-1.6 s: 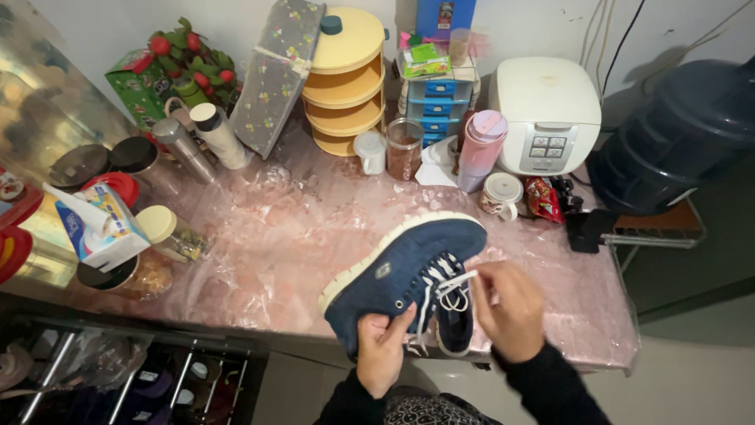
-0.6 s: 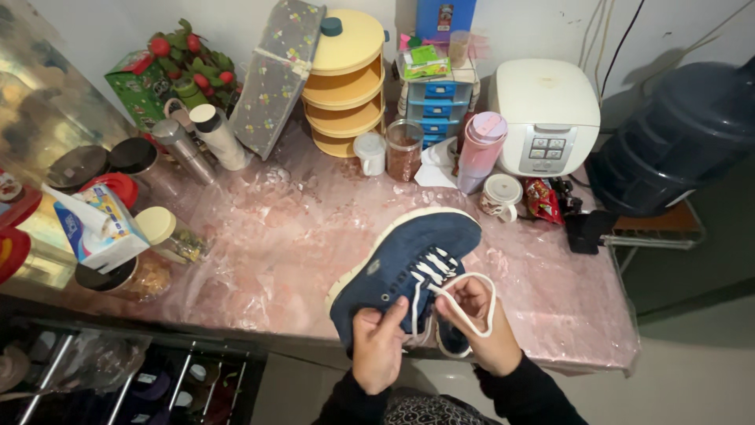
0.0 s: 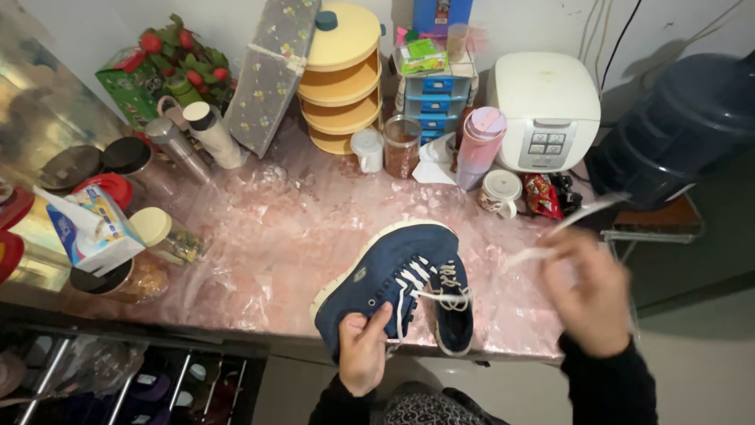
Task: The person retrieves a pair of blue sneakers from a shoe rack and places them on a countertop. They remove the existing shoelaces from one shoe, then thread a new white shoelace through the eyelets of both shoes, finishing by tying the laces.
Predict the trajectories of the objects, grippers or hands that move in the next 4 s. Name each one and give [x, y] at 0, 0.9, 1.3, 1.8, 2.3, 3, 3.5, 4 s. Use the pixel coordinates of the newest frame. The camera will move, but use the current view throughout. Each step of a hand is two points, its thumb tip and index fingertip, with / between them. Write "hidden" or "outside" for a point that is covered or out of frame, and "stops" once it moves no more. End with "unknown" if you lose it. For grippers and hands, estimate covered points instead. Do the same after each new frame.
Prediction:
blue sneaker with white sole: [387, 279] [400, 285] [392, 275] [405, 283] [400, 284] stops
white shoelace: [415, 281] [433, 296] [427, 282] [441, 290] [433, 303] [416, 294] [420, 304] [428, 293]
left hand: [387, 308]/[395, 312] [415, 321]/[420, 325] [409, 307]/[410, 326] [416, 321]/[423, 325] [411, 319]/[421, 324] [404, 304]/[407, 301] [411, 316]/[410, 317] [394, 316]/[394, 313]
right hand: [546, 262]/[550, 251] [443, 297]/[447, 300] [437, 302]/[438, 284] [473, 284]/[457, 261] [444, 304]/[440, 293] [438, 297]/[429, 288] [439, 288]/[436, 278] [479, 296]/[473, 287]

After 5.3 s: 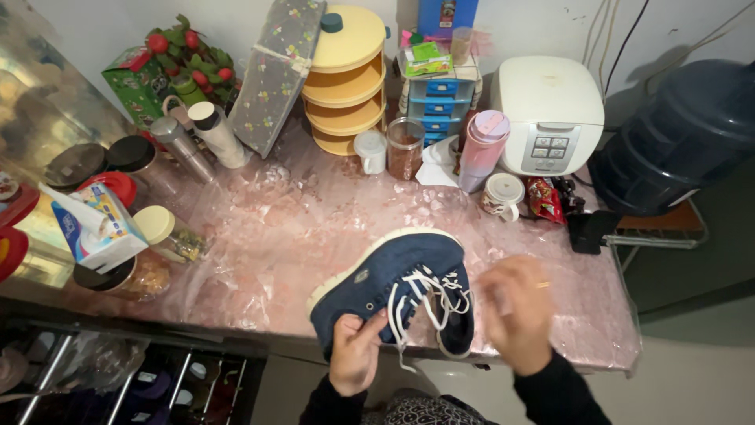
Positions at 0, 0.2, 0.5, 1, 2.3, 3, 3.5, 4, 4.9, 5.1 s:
blue sneaker with white sole: [385, 281] [402, 290] [397, 289] [408, 297] [397, 281] [394, 270] [392, 275] [398, 273] [400, 280] [399, 283]
white shoelace: [414, 294] [421, 315] [432, 300] [431, 324] [433, 293] [418, 285] [419, 290] [428, 286] [440, 281] [445, 283]
left hand: [387, 311]/[395, 316] [407, 329]/[411, 334] [399, 323]/[398, 332] [414, 331]/[411, 337] [401, 313]/[404, 319] [384, 302]/[397, 295] [385, 299]/[395, 297] [390, 301]/[402, 295] [405, 311]/[412, 317] [405, 313]/[412, 319]
right hand: [487, 289]/[483, 281] [449, 302]/[437, 288] [520, 281]/[513, 276] [451, 308]/[444, 296] [435, 314]/[439, 307] [446, 336]/[449, 335] [472, 370]/[448, 352] unknown

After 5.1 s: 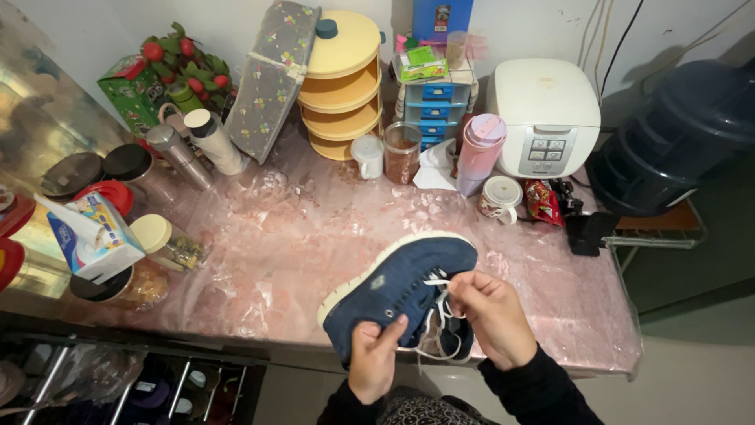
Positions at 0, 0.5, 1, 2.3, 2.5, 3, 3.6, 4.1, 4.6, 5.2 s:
blue sneaker with white sole: [394, 289] [395, 292] [394, 291] [391, 293] [390, 288] [395, 291] [380, 318] [374, 316] [367, 302] [378, 291]
white shoelace: [440, 289] [442, 290] [440, 287] [446, 286] [434, 287] [426, 279] [423, 310] [412, 310] [405, 296] [404, 294]
left hand: [401, 319]/[408, 326] [398, 318]/[409, 313] [398, 317]/[402, 319] [390, 317]/[400, 309] [378, 312]/[390, 297] [393, 322]/[399, 299] [391, 347]/[391, 364] [404, 342]/[412, 359] [384, 333]/[392, 343] [374, 323]/[386, 314]
right hand: [455, 286]/[451, 290] [475, 281]/[469, 287] [447, 301]/[446, 298] [523, 268]/[522, 263] [517, 268]/[521, 241] [452, 304]/[438, 294] [466, 320]/[456, 314] [415, 308]/[409, 295] [422, 298]/[426, 289] [426, 309]/[430, 301]

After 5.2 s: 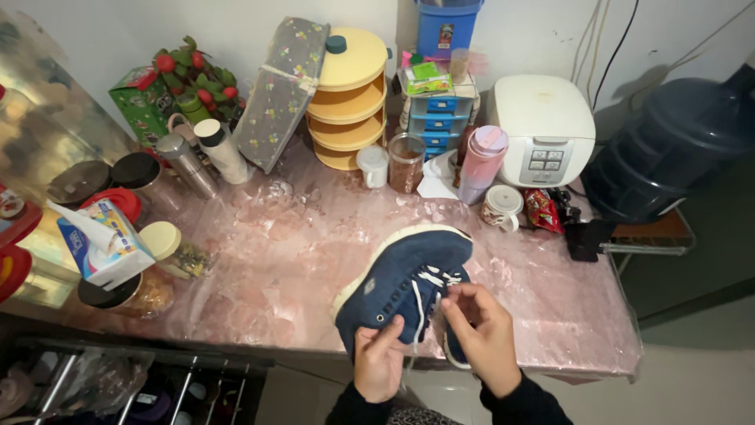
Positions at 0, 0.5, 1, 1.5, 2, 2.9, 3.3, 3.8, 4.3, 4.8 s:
blue sneaker with white sole: [399, 287] [400, 296] [389, 283] [396, 288] [401, 278] [389, 287] [397, 288] [380, 289] [385, 292] [390, 296]
left hand: [396, 318]/[407, 309] [410, 330]/[417, 328] [396, 313]/[395, 338] [405, 318]/[408, 321] [396, 307]/[404, 296] [386, 311]/[391, 294] [401, 318]/[396, 342] [391, 319]/[382, 349] [400, 320]/[400, 338] [404, 324]/[395, 350]
right hand: [446, 303]/[450, 296] [456, 294]/[458, 296] [446, 302]/[452, 285] [464, 279]/[461, 281] [500, 272]/[513, 249] [487, 276]/[487, 254] [444, 283]/[448, 288] [448, 296]/[458, 288] [439, 289]/[433, 290] [431, 287]/[437, 285]

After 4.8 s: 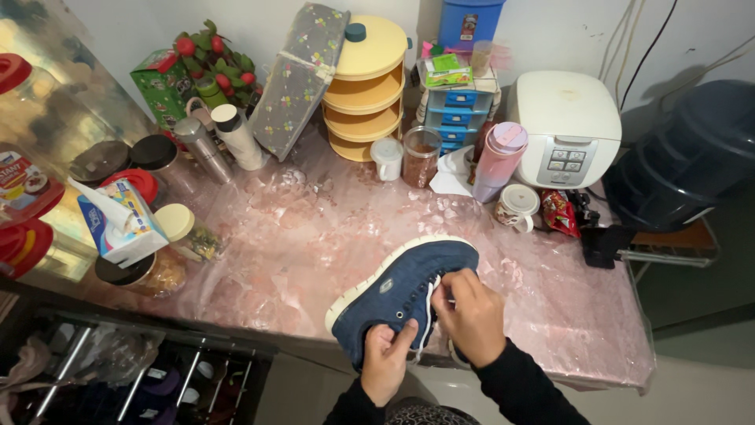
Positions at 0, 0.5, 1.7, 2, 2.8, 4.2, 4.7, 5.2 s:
blue sneaker with white sole: [399, 292] [394, 282] [377, 277] [400, 281] [403, 284] [405, 297] stops
white shoelace: [431, 295] [430, 285] [415, 273] [431, 285] [434, 288] [442, 290] [446, 281] [441, 294]
left hand: [411, 321]/[401, 347] [404, 317]/[397, 333] [375, 304]/[377, 296] [403, 312]/[403, 310] [391, 306]/[394, 283] [400, 309]/[421, 291] stops
right hand: [441, 286]/[447, 284] [456, 289]/[461, 275] [501, 288]/[504, 280] [452, 291]/[453, 280] [510, 339]/[496, 327] [458, 289]/[457, 278] [466, 284]/[463, 271] [459, 289]/[454, 277]

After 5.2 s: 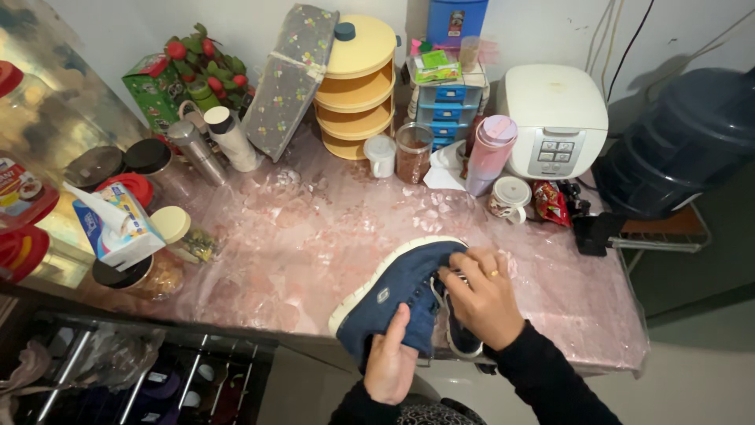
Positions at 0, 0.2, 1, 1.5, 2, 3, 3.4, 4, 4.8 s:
blue sneaker with white sole: [396, 295] [396, 297] [400, 299] [396, 304] [403, 301] [423, 289] stops
white shoelace: [436, 290] [443, 276] [438, 297] [499, 260] [443, 304] [447, 283] [409, 294] [440, 303] [440, 307]
left hand: [399, 308]/[413, 289] [400, 310]/[412, 288] [405, 312]/[416, 295] [399, 314]/[408, 292] [407, 313]/[419, 293] [393, 296]/[424, 285] [397, 298]/[428, 288] [389, 296]/[418, 284] [392, 301]/[424, 285]
right hand: [454, 284]/[449, 272] [482, 259]/[485, 257] [454, 288]/[451, 275] [578, 216]/[583, 222] [464, 283]/[461, 273] [452, 295]/[456, 290] [438, 327]/[435, 322] [467, 281]/[466, 284] [461, 289]/[467, 274]

